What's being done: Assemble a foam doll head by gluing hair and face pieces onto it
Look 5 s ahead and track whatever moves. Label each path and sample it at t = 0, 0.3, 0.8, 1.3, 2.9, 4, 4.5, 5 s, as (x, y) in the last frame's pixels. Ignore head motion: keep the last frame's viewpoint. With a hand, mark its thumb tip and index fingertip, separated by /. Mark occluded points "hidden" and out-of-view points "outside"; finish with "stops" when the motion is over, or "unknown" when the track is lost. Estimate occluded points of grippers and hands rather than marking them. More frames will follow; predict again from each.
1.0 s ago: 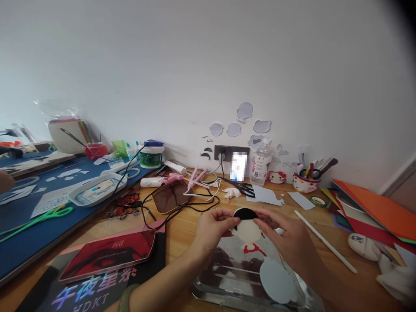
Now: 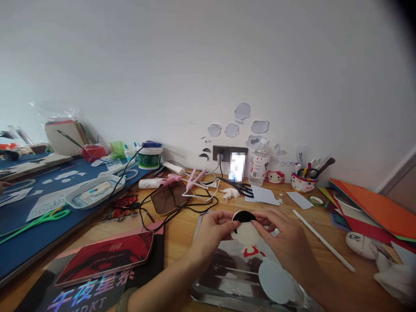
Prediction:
cream foam face piece: (246, 232) (246, 232) (247, 234) (249, 237) (250, 238) (246, 236) (249, 239) (247, 219)
right hand: (256, 220)/(251, 215) (255, 220)/(251, 216) (256, 218)/(249, 217) (256, 217)/(254, 219) (278, 219)/(281, 227) (251, 223)/(246, 221) (252, 221)/(250, 228) (254, 220)/(250, 215)

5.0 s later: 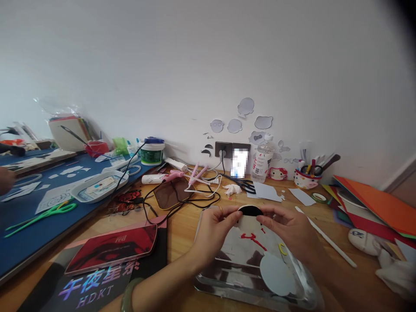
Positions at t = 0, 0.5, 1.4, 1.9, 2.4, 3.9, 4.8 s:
cream foam face piece: (250, 214) (251, 210) (241, 246) (239, 254) stops
black crescent foam hair piece: (250, 211) (251, 214) (242, 231) (238, 239) (237, 241) stops
left hand: (242, 213)/(246, 211) (242, 215)/(248, 209) (234, 229)/(235, 229) (231, 237)/(230, 237) (230, 237)/(232, 234) (229, 257)/(231, 238) (228, 257)/(231, 239)
right hand: (257, 216)/(252, 211) (259, 217)/(257, 215) (268, 205)/(263, 208) (262, 217)/(258, 219) (252, 250)/(242, 246) stops

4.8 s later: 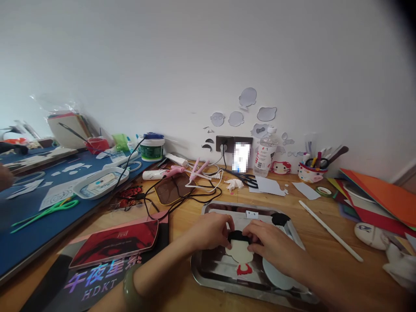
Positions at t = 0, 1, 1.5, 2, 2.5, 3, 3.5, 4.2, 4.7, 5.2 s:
black crescent foam hair piece: (238, 236) (238, 235) (239, 235) (249, 206) (245, 208) (250, 219) (254, 218) (233, 192) (243, 205) (256, 212)
yellow craft knife: hidden hidden hidden hidden hidden hidden hidden outside outside (372, 301)
left hand: (230, 250)/(233, 233) (229, 246)/(233, 232) (229, 246)/(234, 230) (244, 216)/(247, 211) (242, 213)/(245, 219) (250, 222)/(258, 226) (252, 223)/(254, 231) (234, 194)/(230, 204) (246, 210)/(246, 214) (258, 228)/(262, 224)
right hand: (253, 245)/(244, 239) (250, 238)/(246, 237) (253, 240)/(248, 237) (259, 220)/(255, 217) (260, 214)/(255, 200) (258, 217)/(250, 211) (258, 221)/(250, 216) (323, 180)/(318, 190) unknown

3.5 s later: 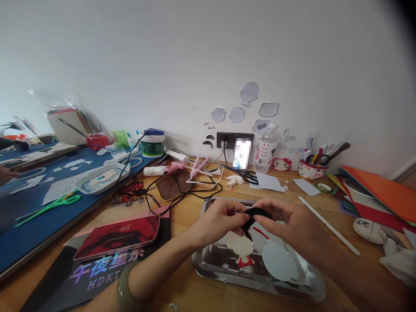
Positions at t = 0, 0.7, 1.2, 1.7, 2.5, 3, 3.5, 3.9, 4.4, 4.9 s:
black crescent foam hair piece: (254, 213) (234, 188) (244, 201) (257, 207) (251, 202) stops
yellow craft knife: hidden outside outside (369, 289) (273, 217) stops
left hand: (253, 218)/(255, 226) (235, 189)/(231, 200) (247, 206)/(246, 209) (259, 223)/(263, 219) (253, 213)/(255, 208) (254, 215)/(256, 210) (255, 214)/(257, 210) (256, 216)/(257, 213) stops
right hand: (258, 216)/(251, 211) (324, 176)/(319, 186) unknown

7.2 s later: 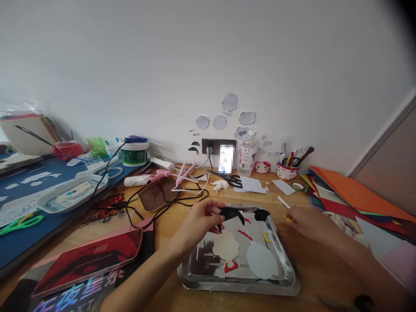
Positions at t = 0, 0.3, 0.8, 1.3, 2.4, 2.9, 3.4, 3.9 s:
black crescent foam hair piece: (231, 212) (234, 223) (221, 235) (218, 237) (218, 234) stops
yellow craft knife: (292, 223) (298, 241) stops
left hand: (228, 218)/(228, 208) (231, 227)/(230, 219) (211, 242)/(214, 231) (216, 256)/(215, 239) (215, 249)/(217, 238) (213, 243)/(216, 231) (217, 252)/(219, 234) (217, 252)/(219, 235)

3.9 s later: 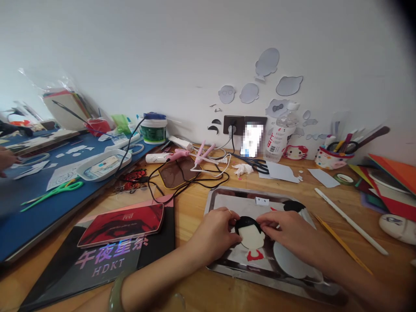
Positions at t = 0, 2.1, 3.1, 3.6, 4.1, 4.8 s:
small black semicircular foam piece: (294, 205) (290, 196) (245, 207) stops
left hand: (240, 239)/(242, 222) (247, 199)/(247, 197) (243, 212)/(243, 207) (239, 231)/(238, 226) (241, 232)/(243, 224) (242, 231)/(238, 225)
right hand: (265, 224)/(254, 228) (302, 200)/(305, 205) (263, 230)/(258, 226) (260, 242)/(250, 227) stops

